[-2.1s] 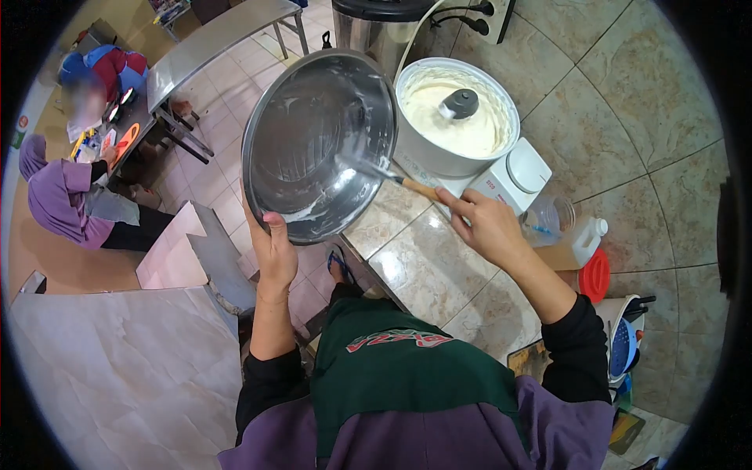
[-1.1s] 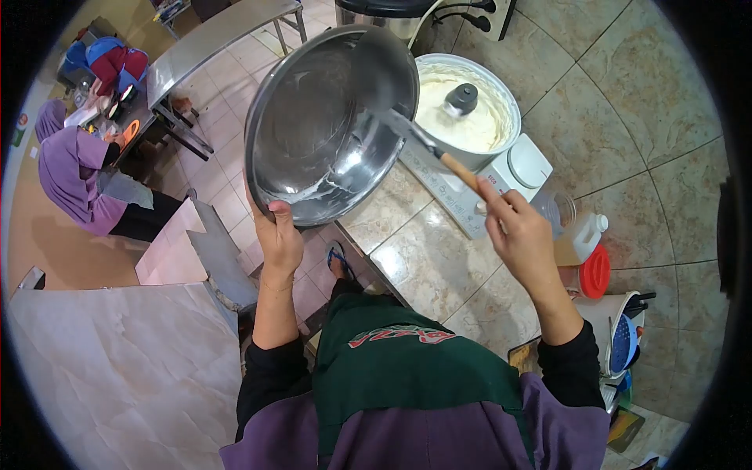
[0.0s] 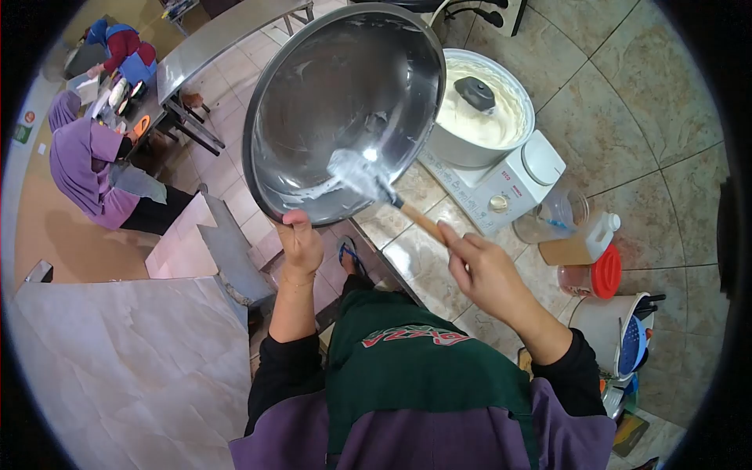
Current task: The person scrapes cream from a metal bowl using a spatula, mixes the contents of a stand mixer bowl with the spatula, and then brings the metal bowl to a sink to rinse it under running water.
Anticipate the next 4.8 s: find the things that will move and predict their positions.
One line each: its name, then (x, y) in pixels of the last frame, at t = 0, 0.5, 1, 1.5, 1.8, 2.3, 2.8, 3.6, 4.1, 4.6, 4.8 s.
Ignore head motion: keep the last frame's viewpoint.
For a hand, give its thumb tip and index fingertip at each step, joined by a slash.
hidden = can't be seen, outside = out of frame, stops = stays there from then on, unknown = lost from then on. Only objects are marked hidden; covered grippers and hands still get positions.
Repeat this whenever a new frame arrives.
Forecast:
stainless steel bowl: (343, 115) (362, 130) (370, 138) (359, 192) (362, 209) (382, 215) (390, 216) (400, 212) (399, 213) (411, 213) (411, 213)
spatula with wooden handle: (399, 204) (374, 232) (409, 186) (571, 106) (501, 148) (509, 138) (511, 139) (544, 152) (554, 158) stops
left hand: (289, 209)/(283, 184) (313, 219)/(334, 197) (350, 215)/(328, 192) (297, 232)/(315, 213) (304, 237)/(319, 223) (327, 230)/(332, 218) (332, 221)/(336, 212) (341, 199)/(348, 197) (325, 214)/(342, 211) (330, 220)/(353, 224) (322, 208)/(339, 211)
right hand: (457, 256)/(447, 221) (436, 286)/(421, 259) (465, 249)/(444, 227) (572, 180)/(583, 152) (535, 192)/(533, 168) (536, 181)/(536, 156) (549, 184)/(547, 159) (549, 208)/(557, 194) (554, 218)/(563, 202) (549, 224)/(557, 208) (547, 219)/(558, 202)

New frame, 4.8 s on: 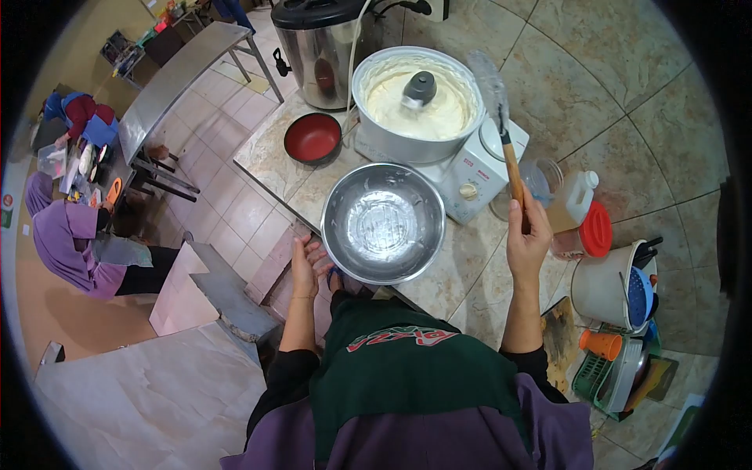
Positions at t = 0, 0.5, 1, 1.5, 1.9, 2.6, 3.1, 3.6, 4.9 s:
spatula with wooden handle: (505, 139) (478, 107) (479, 116) (476, 118) (473, 125) (462, 124) (458, 124) (457, 126) (448, 126)
left hand: (296, 238)/(314, 237) (300, 248)/(302, 245) (268, 284)/(275, 281) (262, 179)/(258, 169) (293, 209)/(294, 181) (302, 203)/(294, 187) (299, 207)/(294, 185) (299, 211)/(294, 184) (296, 217)/(295, 181)
right hand: (514, 201)/(522, 181) (480, 166)/(492, 149) (461, 180)/(480, 164) (454, 179)/(473, 165) (453, 185)/(472, 172) (444, 185)/(464, 170) (443, 185)/(461, 170) (441, 187)/(460, 172) (434, 189)/(453, 171)

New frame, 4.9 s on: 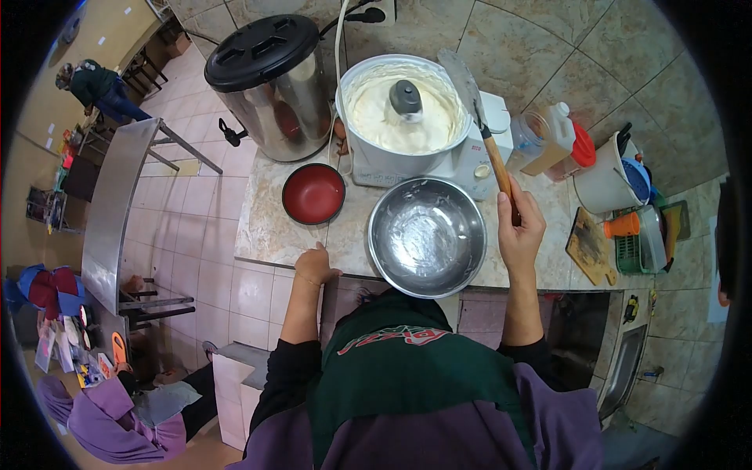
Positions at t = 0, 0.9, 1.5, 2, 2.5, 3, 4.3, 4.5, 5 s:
spatula with wooden handle: (486, 134) (476, 134) (476, 127) (478, 126) (485, 135) (498, 138) (412, 170) (461, 143) (671, 171)
left hand: (340, 277)/(315, 244) (341, 277)/(316, 248) (345, 275)/(317, 247) (340, 262)/(320, 255) (368, 183)/(358, 166) (361, 197)/(359, 184) (377, 200)/(373, 198) (371, 199)/(366, 195) (366, 191)/(353, 171)
right hand: (503, 195)/(510, 173) (494, 193)/(501, 171) (496, 185)/(502, 164) (499, 185)/(503, 163) (505, 190)/(510, 169) (513, 195)/(517, 176) (371, 264)/(401, 230) (406, 267)/(427, 211) (486, 433)/(502, 247)

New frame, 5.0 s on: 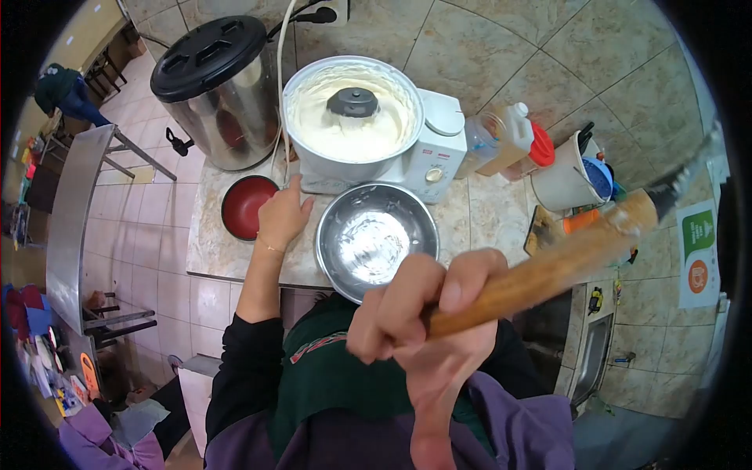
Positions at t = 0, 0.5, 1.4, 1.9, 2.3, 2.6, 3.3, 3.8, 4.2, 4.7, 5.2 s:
spatula with wooden handle: (652, 202) (670, 182) (367, 54) (292, 78) (307, 59) (336, 48) (408, 67) (419, 101) (376, 137) (304, 113) (303, 63)
left hand: (311, 201)/(298, 180) (307, 167)/(287, 155) (303, 147)/(276, 135) (304, 146)/(267, 137) (305, 147)/(268, 139) (306, 146)/(268, 140) (305, 145)/(262, 143) stops
right hand: (431, 469)/(434, 295) (536, 282)/(526, 268) (432, 26)/(407, 18) (307, 38)/(290, 42) (330, 26)/(317, 28) (368, 21)/(354, 20) (438, 63)/(447, 56) (433, 103)/(448, 83) (391, 120)/(420, 101) (351, 86)/(356, 87) (341, 49)/(365, 39)

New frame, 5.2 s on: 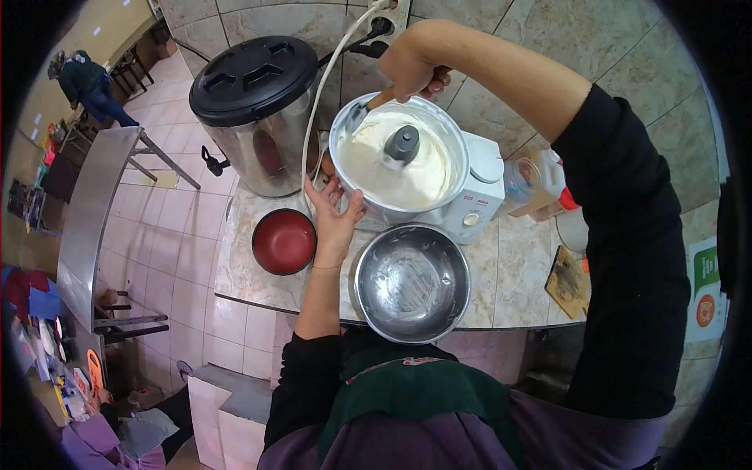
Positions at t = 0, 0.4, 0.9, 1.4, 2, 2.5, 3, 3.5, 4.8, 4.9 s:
spatula with wooden handle: (367, 108) (414, 100) (473, 133) (489, 146) (464, 171) (429, 191) (421, 205) (418, 203) (441, 184) (435, 192)
right hand: (407, 97)/(431, 91) (448, 99)/(473, 100) (508, 163)/(506, 171) (506, 199)/(504, 175) (482, 231)/(485, 194) (466, 242)/(458, 205) (461, 246)/(450, 214) (460, 241)/(450, 209) (468, 233)/(467, 198) (469, 232)/(468, 200)

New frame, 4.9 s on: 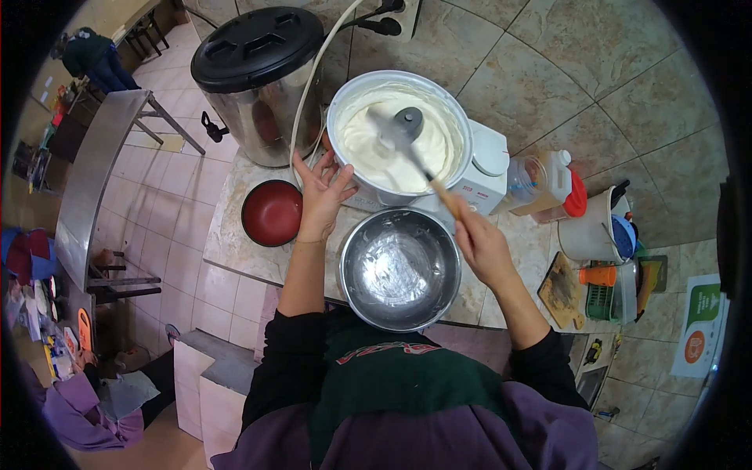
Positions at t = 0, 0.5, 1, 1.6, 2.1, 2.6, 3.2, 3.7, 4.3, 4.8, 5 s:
spatula with wooden handle: (430, 177) (428, 188) (455, 173) (488, 177) (487, 173) (484, 174) (480, 175) (478, 178) stops
right hand: (461, 223)/(464, 189) (454, 232)/(449, 206) (466, 226)/(461, 213) (493, 225)/(487, 208) stops

